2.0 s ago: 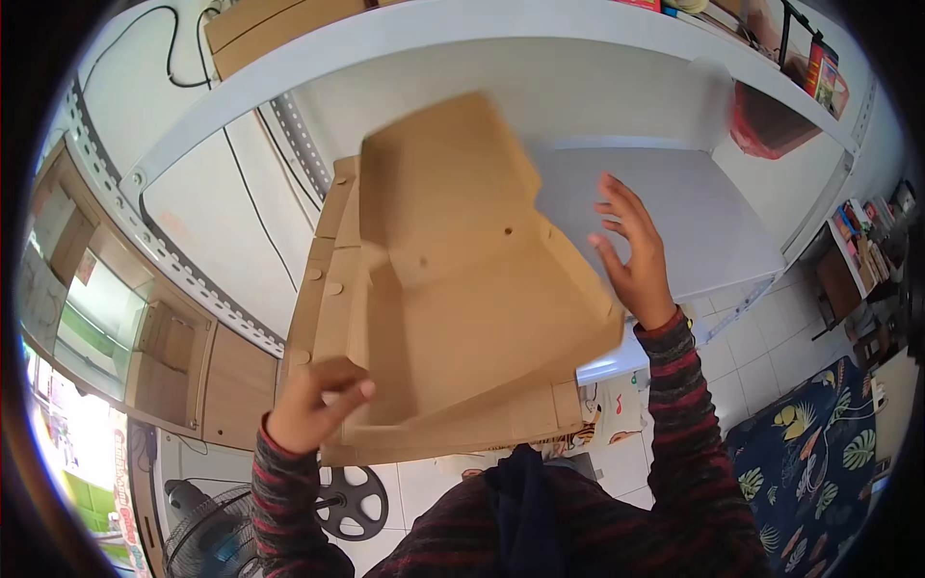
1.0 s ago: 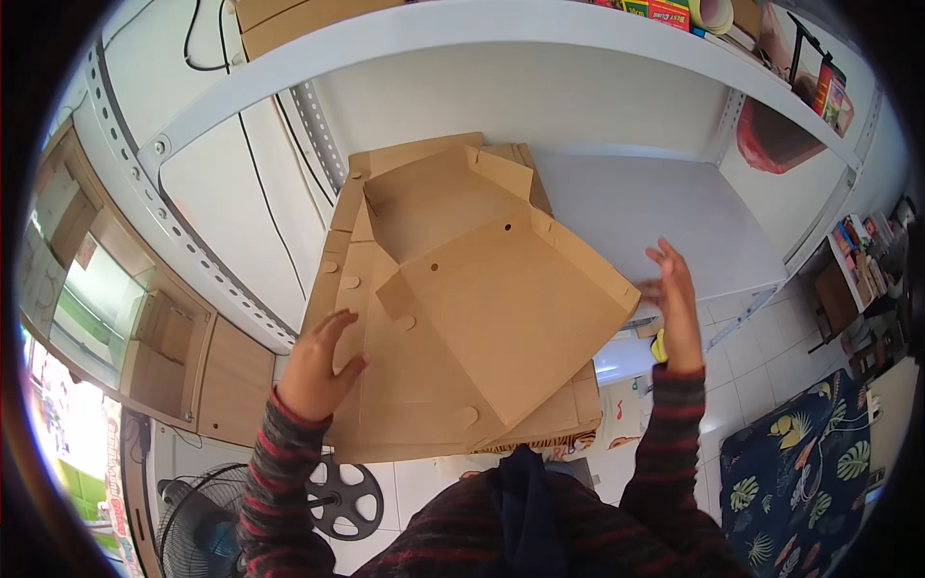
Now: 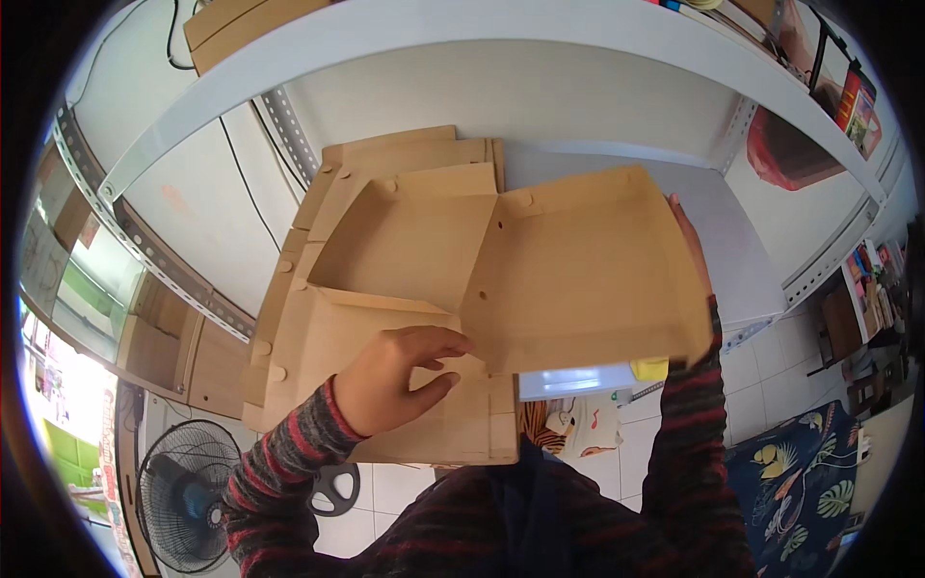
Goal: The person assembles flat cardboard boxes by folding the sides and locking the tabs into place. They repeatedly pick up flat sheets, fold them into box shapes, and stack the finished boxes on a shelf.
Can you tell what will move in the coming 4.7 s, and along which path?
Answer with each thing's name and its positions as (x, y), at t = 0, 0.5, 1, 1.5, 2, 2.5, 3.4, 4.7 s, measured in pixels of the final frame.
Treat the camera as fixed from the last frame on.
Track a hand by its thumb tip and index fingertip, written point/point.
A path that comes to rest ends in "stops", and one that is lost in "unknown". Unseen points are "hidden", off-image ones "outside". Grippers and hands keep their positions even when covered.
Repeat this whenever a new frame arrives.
brown cardboard box with hinged lid: (491, 263) (539, 263) (545, 262) (556, 259) (563, 264) (569, 262) (585, 252) (560, 268)
left hand: (449, 378)/(469, 342) (531, 371)/(567, 343) (517, 329)/(521, 327) (573, 315)/(570, 309) (584, 328)/(584, 317) (599, 334)/(601, 327) (585, 332)/(583, 327) (532, 352)/(543, 338)
right hand: (674, 200)/(646, 202) (718, 325)/(709, 318) (664, 353)/(664, 343) (615, 356)/(612, 347) (611, 355)/(610, 353) (612, 347)/(614, 344) (610, 334)/(617, 335) (659, 376)/(662, 372)

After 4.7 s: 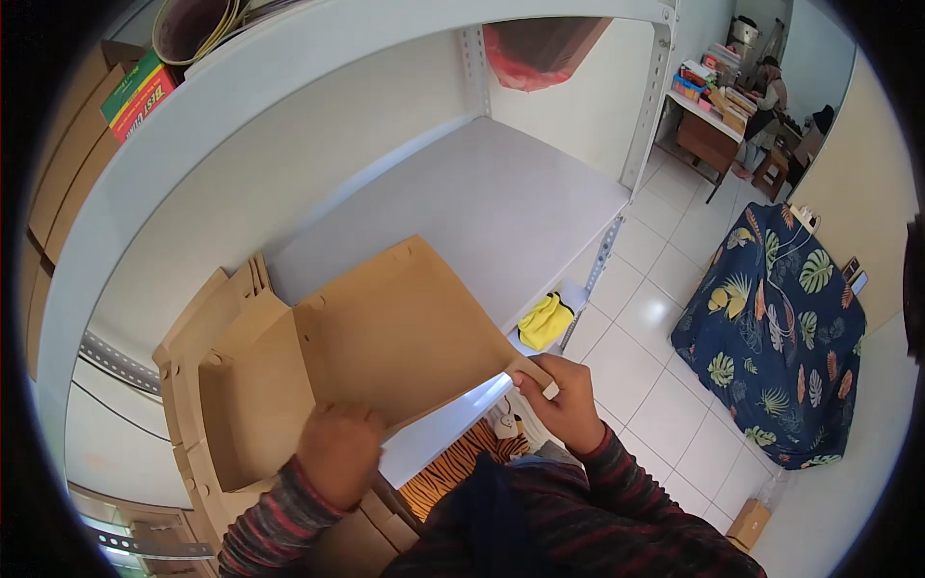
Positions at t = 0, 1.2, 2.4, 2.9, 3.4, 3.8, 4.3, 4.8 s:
brown cardboard box with hinged lid: (347, 358) (347, 360) (332, 362) (330, 362) (325, 362) (327, 358) stops
left hand: (378, 445)/(378, 428) (462, 423)/(471, 404) (485, 371)/(472, 365) (490, 357)/(479, 358) (471, 351)/(477, 356) (477, 352)/(454, 349) (467, 341)/(453, 338) (451, 345)/(446, 333)
right hand: (515, 380)/(519, 370) (514, 388)/(510, 364) (488, 378)/(490, 341) (480, 376)/(492, 348) (474, 380)/(480, 363) (475, 382)/(482, 361) (477, 380)/(479, 358) (483, 374)/(483, 360)

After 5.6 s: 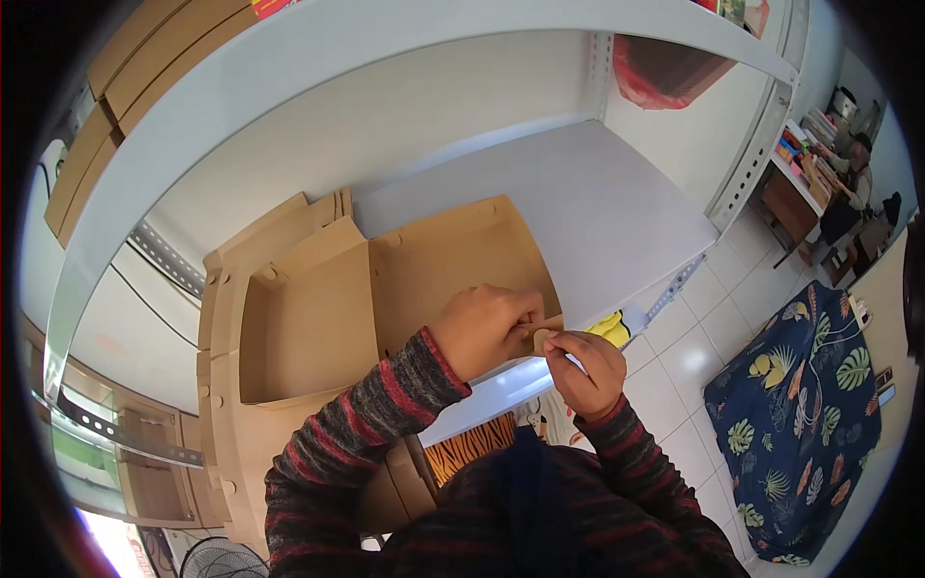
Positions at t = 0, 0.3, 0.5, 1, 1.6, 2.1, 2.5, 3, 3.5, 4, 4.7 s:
brown cardboard box with hinged lid: (390, 301) (390, 301) (391, 299) (401, 298) (402, 297) (401, 294) (382, 302) (421, 279) (475, 273) (492, 262) (486, 244)
left hand: (524, 331)/(531, 322) (528, 336)/(534, 329) (531, 344)/(541, 332) (537, 360)/(534, 341) (531, 338)/(523, 337) (539, 353)/(531, 326) (239, 342)/(220, 341) (272, 308)/(277, 318) (391, 235)/(398, 237) (389, 228)/(399, 230) (384, 241)/(389, 216)
right hand: (550, 353)/(556, 348) (551, 354)/(556, 344) (554, 354)/(557, 346) (556, 352)/(560, 335) (549, 336)/(557, 335) (567, 319)/(571, 265) (555, 275)/(568, 231) (608, 286)/(609, 252) (565, 418)/(589, 367) (570, 203)/(574, 203) (565, 205)/(561, 200)

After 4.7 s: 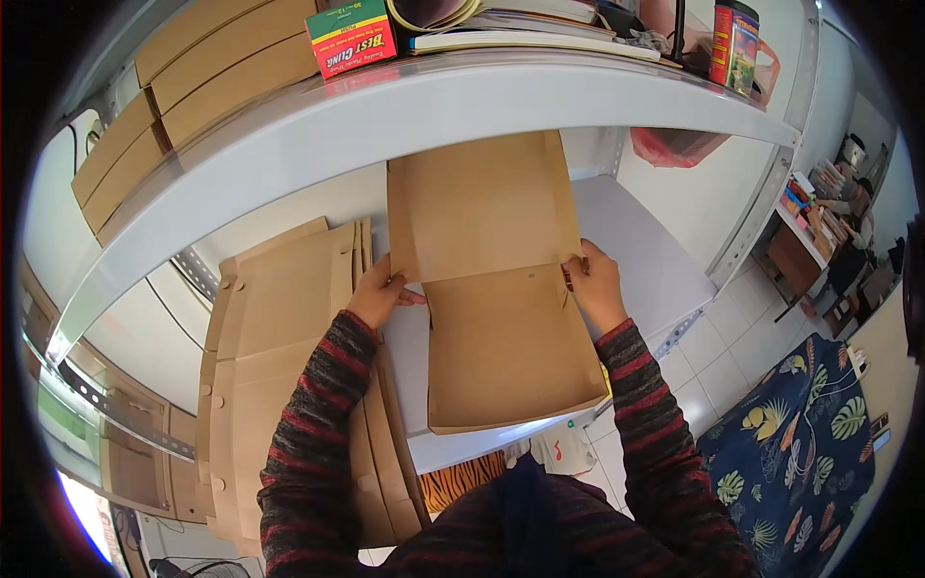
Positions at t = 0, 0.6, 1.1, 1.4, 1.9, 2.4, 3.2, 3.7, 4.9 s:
brown cardboard box with hinged lid: (496, 289) (512, 323) (516, 331) (509, 334) (518, 319) (504, 304) (507, 287) (505, 287) (501, 296)
left hand: (400, 276)/(407, 252) (416, 282)/(418, 266) (419, 303)/(433, 272) (425, 292)/(433, 267) (428, 296)/(426, 253) (418, 361)/(426, 312) (409, 340)/(407, 340) (416, 345)/(409, 330) (419, 350)/(419, 291)
right hand: (573, 258)/(570, 252) (573, 270)/(570, 254) (584, 280)/(589, 253) (596, 394)/(628, 327) (576, 388)/(593, 338) (560, 381)/(570, 339) (479, 355)/(489, 308) (479, 353)/(497, 305) (578, 366)/(592, 315)

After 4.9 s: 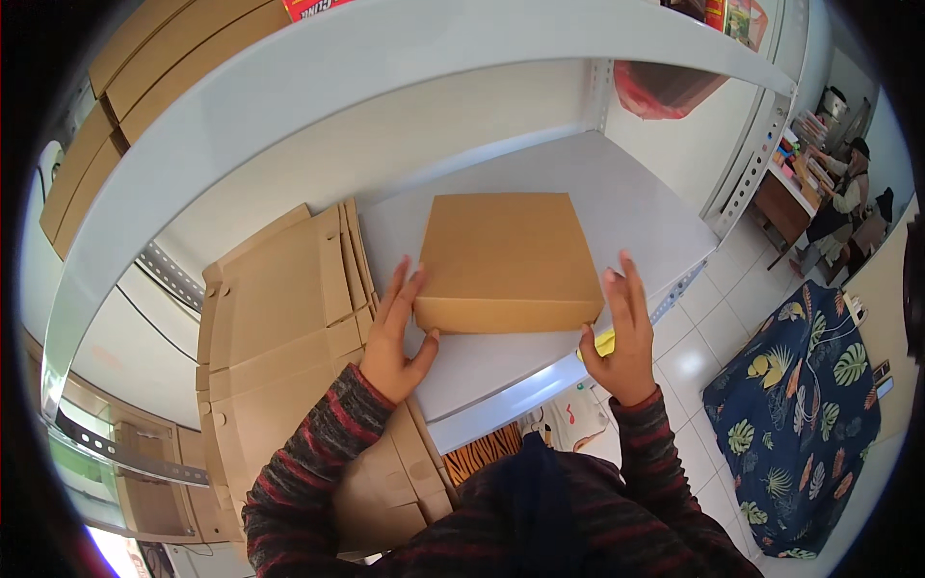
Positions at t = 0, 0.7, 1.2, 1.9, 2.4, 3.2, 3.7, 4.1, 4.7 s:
brown cardboard box with hinged lid: (506, 263) (505, 255) (499, 250) (497, 253) (506, 257) (871, 456) hidden hidden (88, 109)
left hand: (423, 332)/(416, 268) (433, 331)/(419, 315) (424, 323)/(419, 319) (407, 321)/(402, 318) (451, 311)/(438, 294) (348, 402)/(354, 371) (318, 343)/(322, 332) (313, 350)/(320, 339) (309, 355)/(318, 345)
right hand: (593, 329)/(606, 274) (465, 328)/(457, 272) (463, 313)/(454, 266) (468, 329)/(450, 275) (534, 360)/(527, 274) unknown

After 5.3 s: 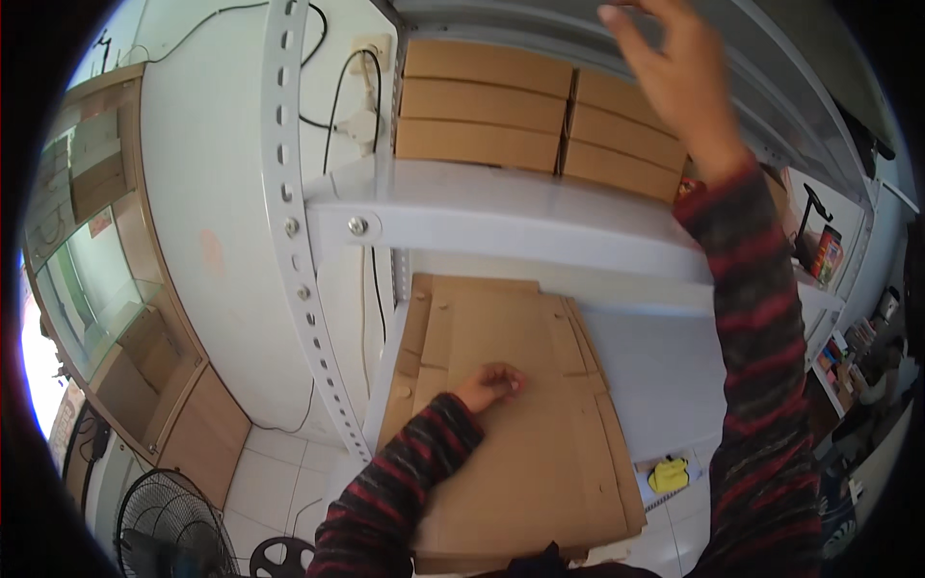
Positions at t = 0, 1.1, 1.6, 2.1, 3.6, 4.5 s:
flat brown cardboard box blank: (499, 405) (499, 405) (505, 400) (479, 401) (472, 399) (517, 414)
left hand: (515, 386)/(521, 381) (437, 389)/(419, 362) (404, 387)/(396, 360) (410, 375)/(401, 365) (413, 322)/(410, 318) (441, 329)/(447, 324)
right hand: (610, 10)/(618, 0) (588, 503)/(606, 473) (579, 496)/(592, 466) (598, 477)/(607, 450) (590, 446)/(582, 438) (662, 398)/(654, 359)

